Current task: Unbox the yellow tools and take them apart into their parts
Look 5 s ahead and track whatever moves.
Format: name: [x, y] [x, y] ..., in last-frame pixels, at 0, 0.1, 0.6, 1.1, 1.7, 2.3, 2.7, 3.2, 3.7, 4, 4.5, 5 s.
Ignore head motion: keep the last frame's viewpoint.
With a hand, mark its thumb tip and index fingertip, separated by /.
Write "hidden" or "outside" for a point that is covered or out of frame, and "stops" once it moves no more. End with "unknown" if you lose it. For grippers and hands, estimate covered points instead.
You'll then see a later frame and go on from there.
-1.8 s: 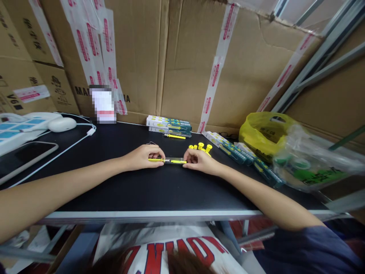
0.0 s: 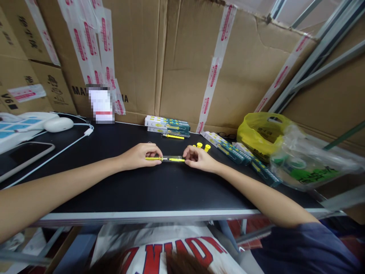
short yellow plastic stick: [177, 161] [177, 160] [177, 158] [177, 162] [176, 163] [176, 163] [176, 163] [176, 163] [176, 163] [177, 163] [185, 159] [185, 161]
right hand: [184, 163]/[185, 158] [183, 165]/[184, 158] [185, 158]/[188, 155] [197, 147]/[196, 148] [201, 150]/[198, 150] [201, 155]/[199, 154] [198, 149]/[198, 149] [195, 150]/[198, 150] [194, 150]/[199, 150] [184, 157]/[185, 153] [185, 162]/[186, 159] [183, 165]/[188, 161]

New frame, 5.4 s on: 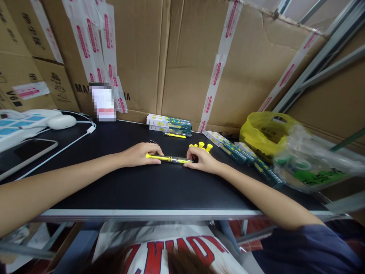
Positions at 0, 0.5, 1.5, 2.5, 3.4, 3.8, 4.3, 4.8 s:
clear plastic sleeve: [179, 160] [180, 158] [200, 137] [174, 135] [174, 135] [174, 135] [174, 135] [178, 136]
short yellow plastic stick: [185, 161] [186, 159] [185, 149] [178, 155] stops
right hand: [184, 165]/[190, 161] [187, 162]/[191, 157] [216, 124]/[218, 127] [187, 138]/[190, 133] [186, 140]/[187, 137] [186, 141]/[186, 137] [188, 140]/[187, 138] [183, 113]/[184, 109]

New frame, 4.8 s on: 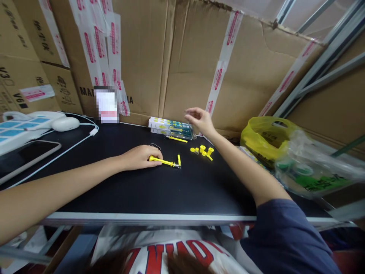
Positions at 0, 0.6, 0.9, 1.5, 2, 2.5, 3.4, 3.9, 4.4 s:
short yellow plastic stick: [179, 160] [180, 158] [183, 159] [180, 160] [177, 158] [179, 161] [174, 167] stops
left hand: [161, 164]/[160, 163] [162, 157]/[162, 157] [162, 157]/[161, 156] [167, 162]/[171, 160] [169, 159]/[172, 160] [171, 162]/[172, 164] [170, 167]/[170, 168] stops
right hand: [185, 117]/[185, 113] [179, 144]/[169, 145] [182, 161]/[180, 161] [178, 162]/[176, 166] [180, 159]/[181, 155] [178, 166]/[178, 162] [176, 169]/[174, 169] [176, 168]/[174, 169] [176, 166]/[178, 172]

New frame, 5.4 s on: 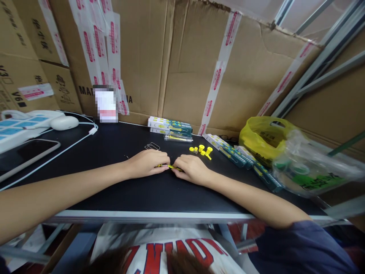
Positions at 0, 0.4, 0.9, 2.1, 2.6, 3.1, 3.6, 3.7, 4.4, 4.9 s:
yellow rod tool: [160, 165] [160, 165] [159, 164] [161, 163] [164, 166] [175, 165] [173, 156] [173, 154] [172, 160] [166, 156]
short yellow plastic stick: [175, 167] [172, 167] [176, 160] [209, 156] [214, 157] stops
left hand: [168, 167]/[166, 168] [168, 167]/[164, 168] [166, 166]/[165, 166] [161, 166]/[169, 163] [166, 169]/[170, 167] [167, 174]/[172, 176] [164, 156]/[163, 153] [163, 155]/[162, 153] [166, 161]/[171, 158] [163, 159]/[171, 147]
right hand: [173, 169]/[177, 170] [174, 168]/[179, 171] [177, 162]/[182, 165] [203, 150]/[207, 149] [179, 169]/[179, 168] [179, 168]/[173, 155] [182, 163]/[182, 159] [181, 161]/[182, 157] [176, 168]/[178, 163] [180, 158]/[182, 161]

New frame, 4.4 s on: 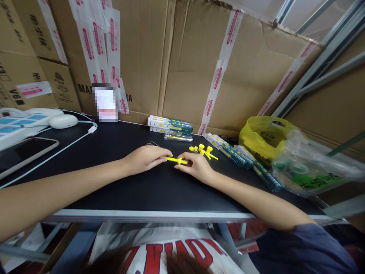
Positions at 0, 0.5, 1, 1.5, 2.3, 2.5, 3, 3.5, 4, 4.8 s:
yellow rod tool: [172, 160] [166, 155] [167, 159] [167, 157] [165, 166] [166, 164] [167, 161] [169, 156] [169, 157] [172, 159]
metal wire clip: hidden [181, 153] [178, 158] [178, 156] [174, 169] [174, 164] [174, 159] [177, 153] stops
left hand: [166, 160]/[171, 157] [163, 158]/[171, 146] [168, 163]/[177, 155] [164, 159]/[172, 156] [167, 168]/[177, 157] [167, 165]/[178, 155] [167, 162]/[176, 150] [168, 159]/[176, 148] [169, 158]/[176, 147] [171, 160]/[170, 162]
right hand: [175, 167]/[178, 162] [180, 158]/[182, 161] [177, 165]/[180, 167] [181, 156]/[183, 159] [174, 170]/[178, 169] [172, 172]/[176, 174] [172, 165]/[176, 170] [170, 162]/[176, 166] [173, 159]/[173, 167] [173, 160]/[176, 168]

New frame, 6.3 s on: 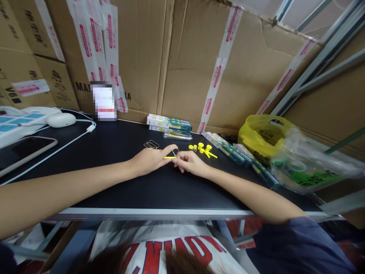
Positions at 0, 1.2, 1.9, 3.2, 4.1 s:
left hand: [170, 159]/[174, 148] [172, 158]/[175, 146] [171, 163]/[177, 152] [170, 159]/[174, 148] [169, 158]/[165, 159]

